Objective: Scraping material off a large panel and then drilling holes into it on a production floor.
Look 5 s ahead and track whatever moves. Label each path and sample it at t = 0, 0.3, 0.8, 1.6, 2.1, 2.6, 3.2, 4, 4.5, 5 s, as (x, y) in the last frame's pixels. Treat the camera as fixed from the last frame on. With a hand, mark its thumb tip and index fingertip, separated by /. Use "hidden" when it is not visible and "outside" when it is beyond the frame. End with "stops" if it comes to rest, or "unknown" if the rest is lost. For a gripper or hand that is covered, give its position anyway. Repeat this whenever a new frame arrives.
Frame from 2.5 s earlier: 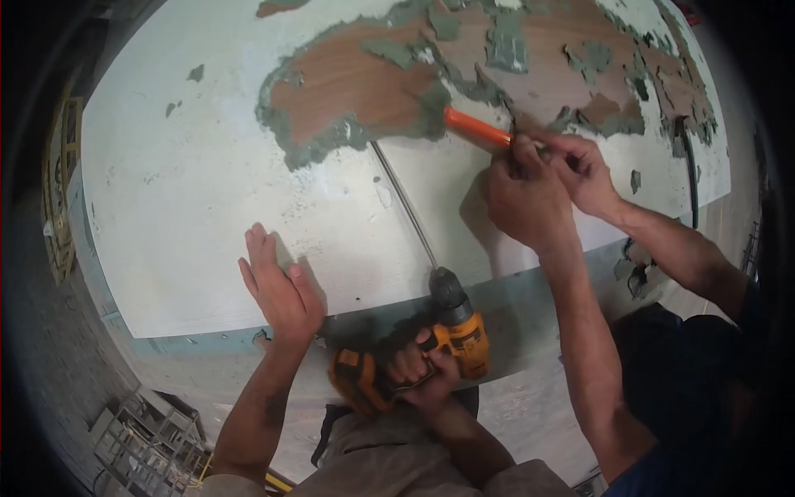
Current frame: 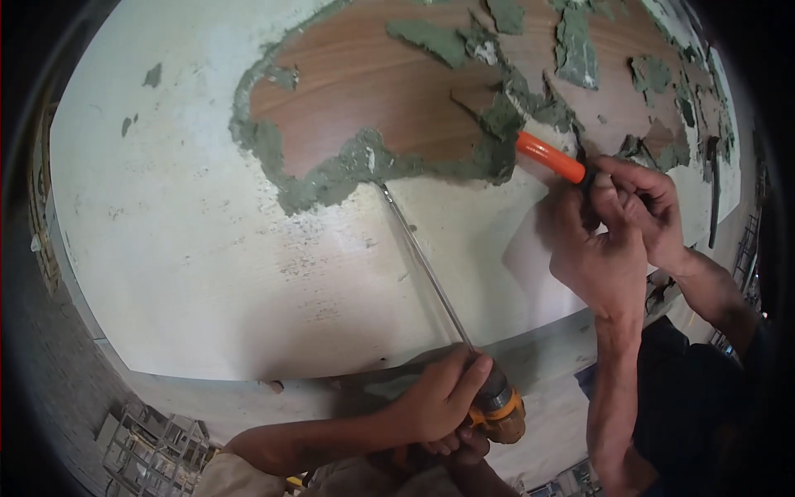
orange cordless drill with long bit: (492, 400) (476, 383) (475, 376) (486, 382) (464, 377) (480, 378) (477, 378) (463, 341) (514, 412) (525, 426)
large gray-green and brown slab fragment: hidden hidden hidden hidden hidden hidden hidden (429, 82) (424, 76) (160, 78)
left hand: (484, 367)/(480, 374) (469, 389)/(449, 375) (296, 283)/(252, 237) (280, 277)/(252, 240) (279, 287)/(260, 252) (274, 294)/(259, 261) (272, 285)/(257, 253) (273, 279)/(258, 249) (449, 191)/(389, 94) (126, 112)/(151, 101)
right hand: (516, 248)/(505, 211) (573, 223)/(574, 203) (453, 409)/(438, 396) (458, 399)/(449, 388) (434, 399)/(422, 389) (443, 396)/(434, 384) (449, 397)/(439, 384) (431, 371)/(422, 353) (484, 428)/(487, 417) (498, 444)/(502, 432)

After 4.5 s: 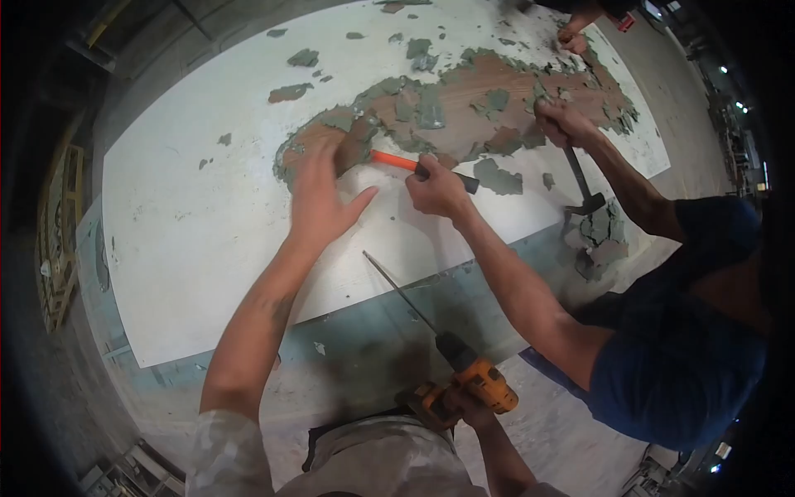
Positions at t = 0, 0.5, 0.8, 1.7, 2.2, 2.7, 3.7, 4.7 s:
orange cordless drill with long bit: (473, 374) (488, 386) (484, 365) (427, 303) (442, 330) (442, 319) (444, 332) (429, 340)
large gray-green and brown slab fragment: (352, 147) (231, 145) (259, 300) (306, 378) stops
left hand: (358, 183)/(331, 150) (217, 155)/(226, 156) (233, 305)/(242, 299) (284, 226)/(270, 208) (297, 230)/(280, 206) (269, 202)/(253, 186) (255, 205)/(243, 191) (258, 205)/(243, 190)
right hand: (449, 393)/(450, 382) (467, 407)/(468, 395) (459, 388)/(459, 376) (402, 322)/(393, 311) (417, 351)/(410, 338) (418, 337)/(412, 326) (419, 353)/(411, 341) (393, 359)/(391, 347)

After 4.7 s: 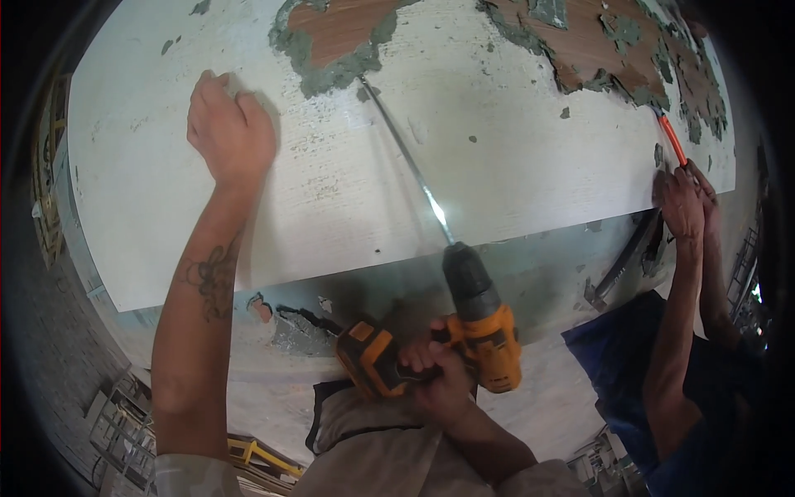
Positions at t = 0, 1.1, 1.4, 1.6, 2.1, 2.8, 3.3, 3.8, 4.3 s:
orange cordless drill with long bit: (482, 331) (455, 310) (465, 286) (473, 311) (458, 301) (473, 325) (491, 296) (502, 310) (502, 270)
left hand: (243, 94)/(220, 74) (233, 106)/(215, 83) (230, 106)/(208, 79) (230, 105)/(208, 78) (243, 94)/(219, 73) (248, 87)/(229, 71) stops
right hand: (429, 350)/(427, 329) (426, 331)/(415, 311) (432, 316)/(420, 297) (439, 333)/(431, 314) (422, 319)/(418, 303) (432, 342)/(429, 320) (449, 317)/(443, 290) (453, 332)/(448, 303) (434, 305)/(433, 278)

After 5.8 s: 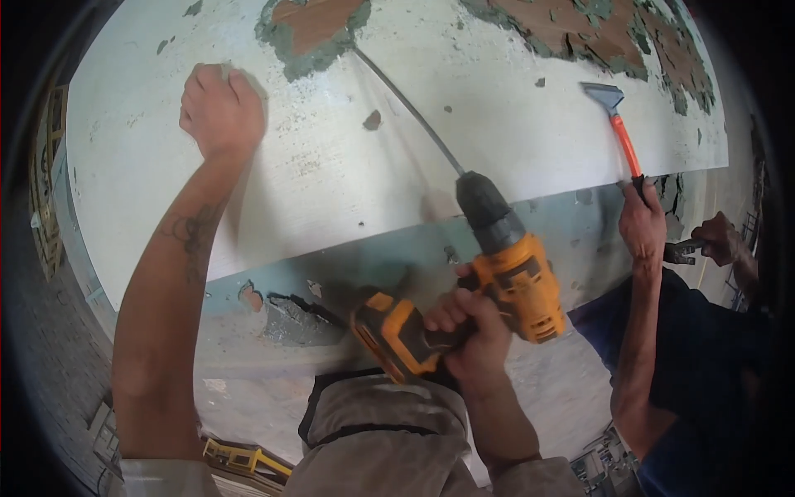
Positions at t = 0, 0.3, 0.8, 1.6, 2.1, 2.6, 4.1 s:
orange cordless drill with long bit: (508, 266) (450, 277) (465, 284) (447, 298) (461, 296) (462, 299) (478, 281)
left hand: (237, 74)/(217, 70) (233, 75)/(216, 69) (234, 77)/(217, 71) (230, 78)/(213, 70) (234, 77)/(213, 68) (237, 80)/(214, 73) (341, 49)/(314, 5)
right hand: (457, 298)/(450, 275) (405, 291)/(404, 268) (413, 301)/(409, 279) (396, 318)/(395, 291) (417, 318)/(414, 295) (402, 319)/(406, 296) (459, 300)/(450, 286)

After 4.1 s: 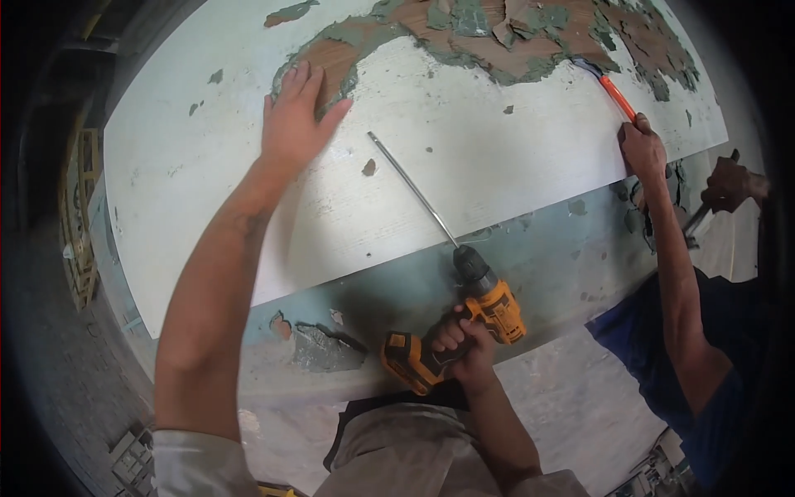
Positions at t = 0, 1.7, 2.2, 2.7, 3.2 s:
orange cordless drill with long bit: (486, 302) (447, 359) (461, 327) (456, 343) (445, 324)
left hand: (347, 108)/(321, 71) (383, 212)/(407, 222) (402, 196)/(427, 235) (397, 206)/(421, 247) (382, 194)/(408, 234)
right hand: (469, 320)/(460, 308) (428, 453)/(462, 349) (476, 369)/(423, 357) (450, 388)/(433, 344) (435, 368)/(414, 338)

